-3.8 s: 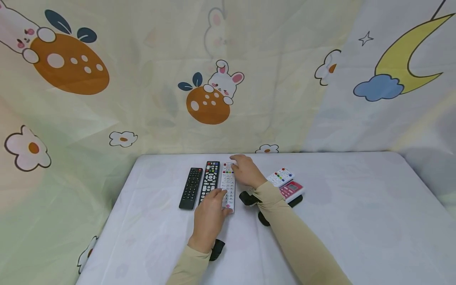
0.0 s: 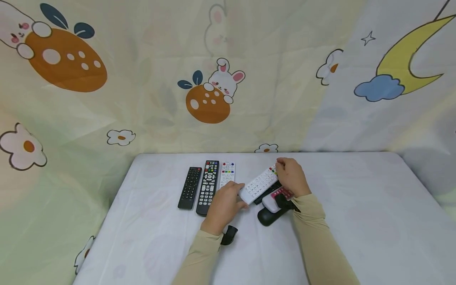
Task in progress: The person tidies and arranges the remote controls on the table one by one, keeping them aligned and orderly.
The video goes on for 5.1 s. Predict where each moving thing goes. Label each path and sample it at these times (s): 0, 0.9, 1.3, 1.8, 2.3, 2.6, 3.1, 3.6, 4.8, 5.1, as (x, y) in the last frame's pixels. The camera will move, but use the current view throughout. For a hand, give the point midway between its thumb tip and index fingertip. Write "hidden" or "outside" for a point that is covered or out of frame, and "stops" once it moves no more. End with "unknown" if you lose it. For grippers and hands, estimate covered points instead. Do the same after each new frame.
white remote with colored buttons: (259, 185) (249, 184) (246, 184) (244, 184) (243, 185) (245, 185) stops
left hand: (247, 198) (242, 197) (241, 197) (241, 198) (239, 200) (240, 203) (244, 206) (246, 207) (246, 205) (247, 202)
right hand: (280, 161) (268, 160) (260, 157) (252, 158) (248, 157) (247, 158) (247, 159) (243, 160) (242, 161) (248, 159)

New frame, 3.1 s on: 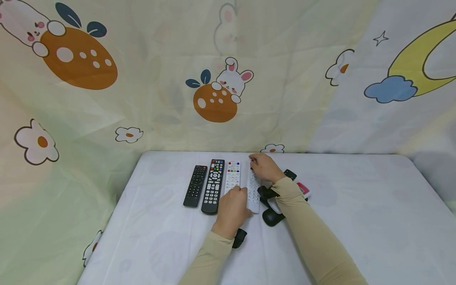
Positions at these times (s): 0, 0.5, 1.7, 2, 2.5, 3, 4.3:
pink and white remote: (302, 189) (302, 189) (302, 189) (302, 189) (302, 189) (302, 189) (289, 197)
left hand: (250, 206) (252, 207) (251, 205) (252, 202) (257, 200) (261, 201) (273, 203)
right hand: (252, 159) (249, 160) (248, 160) (254, 159) (273, 160) (290, 165) (307, 184)

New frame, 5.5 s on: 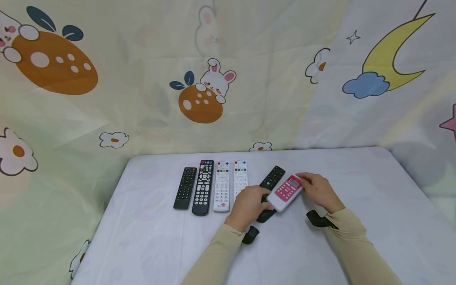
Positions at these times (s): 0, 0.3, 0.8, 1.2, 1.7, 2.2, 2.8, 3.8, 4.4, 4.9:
pink and white remote: (286, 192) (289, 192) (295, 192) (302, 191) (308, 189) (313, 187) (317, 185) stops
left hand: (275, 202) (280, 203) (290, 206) (296, 207) (304, 206) (311, 204) (318, 204) (323, 205) (319, 202) (315, 196)
right hand: (302, 177) (304, 176) (308, 175) (310, 172) (314, 170) (317, 167) (318, 166) (320, 168) (319, 166) (313, 165)

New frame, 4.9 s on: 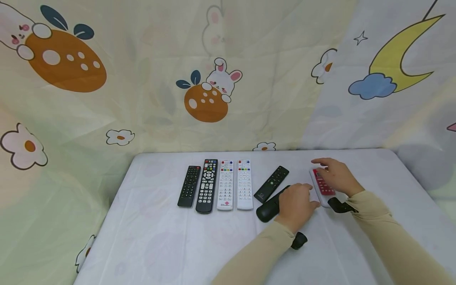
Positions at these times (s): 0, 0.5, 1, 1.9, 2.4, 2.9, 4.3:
long rounded black remote: (271, 207) (271, 207) (271, 207) (271, 207) (277, 203) (278, 203) (287, 194)
left hand: (319, 197) (302, 195) (283, 197) (267, 212) (264, 216) (263, 213) (279, 207)
right hand: (318, 165) (309, 171) (301, 177) (297, 186) (297, 187) (296, 189) (302, 175)

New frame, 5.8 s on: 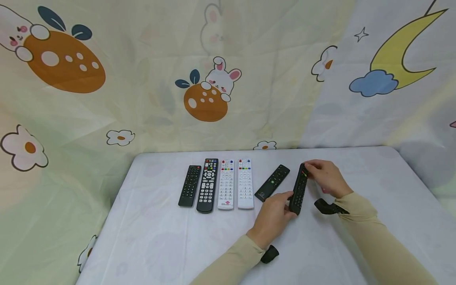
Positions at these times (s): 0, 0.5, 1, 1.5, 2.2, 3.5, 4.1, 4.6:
left hand: (298, 206) (300, 203) (304, 200) (305, 198) (305, 199) (300, 198) (291, 192) (279, 191)
right hand: (307, 163) (306, 160) (305, 158) (303, 158) (301, 161) (297, 162) (295, 161) (291, 161)

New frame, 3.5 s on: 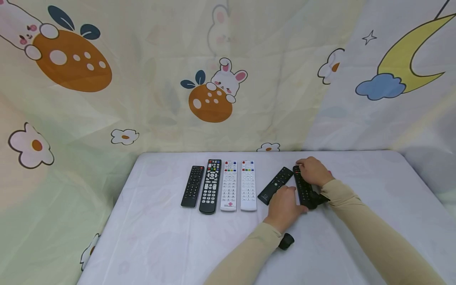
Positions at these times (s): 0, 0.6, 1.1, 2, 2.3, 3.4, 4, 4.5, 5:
left hand: (304, 201) (294, 195) (283, 193) (268, 197) (266, 195) (275, 198) (281, 199) stops
right hand: (301, 165) (299, 163) (295, 163) (289, 166) (289, 167) (288, 163) (284, 160) (280, 161) (276, 161)

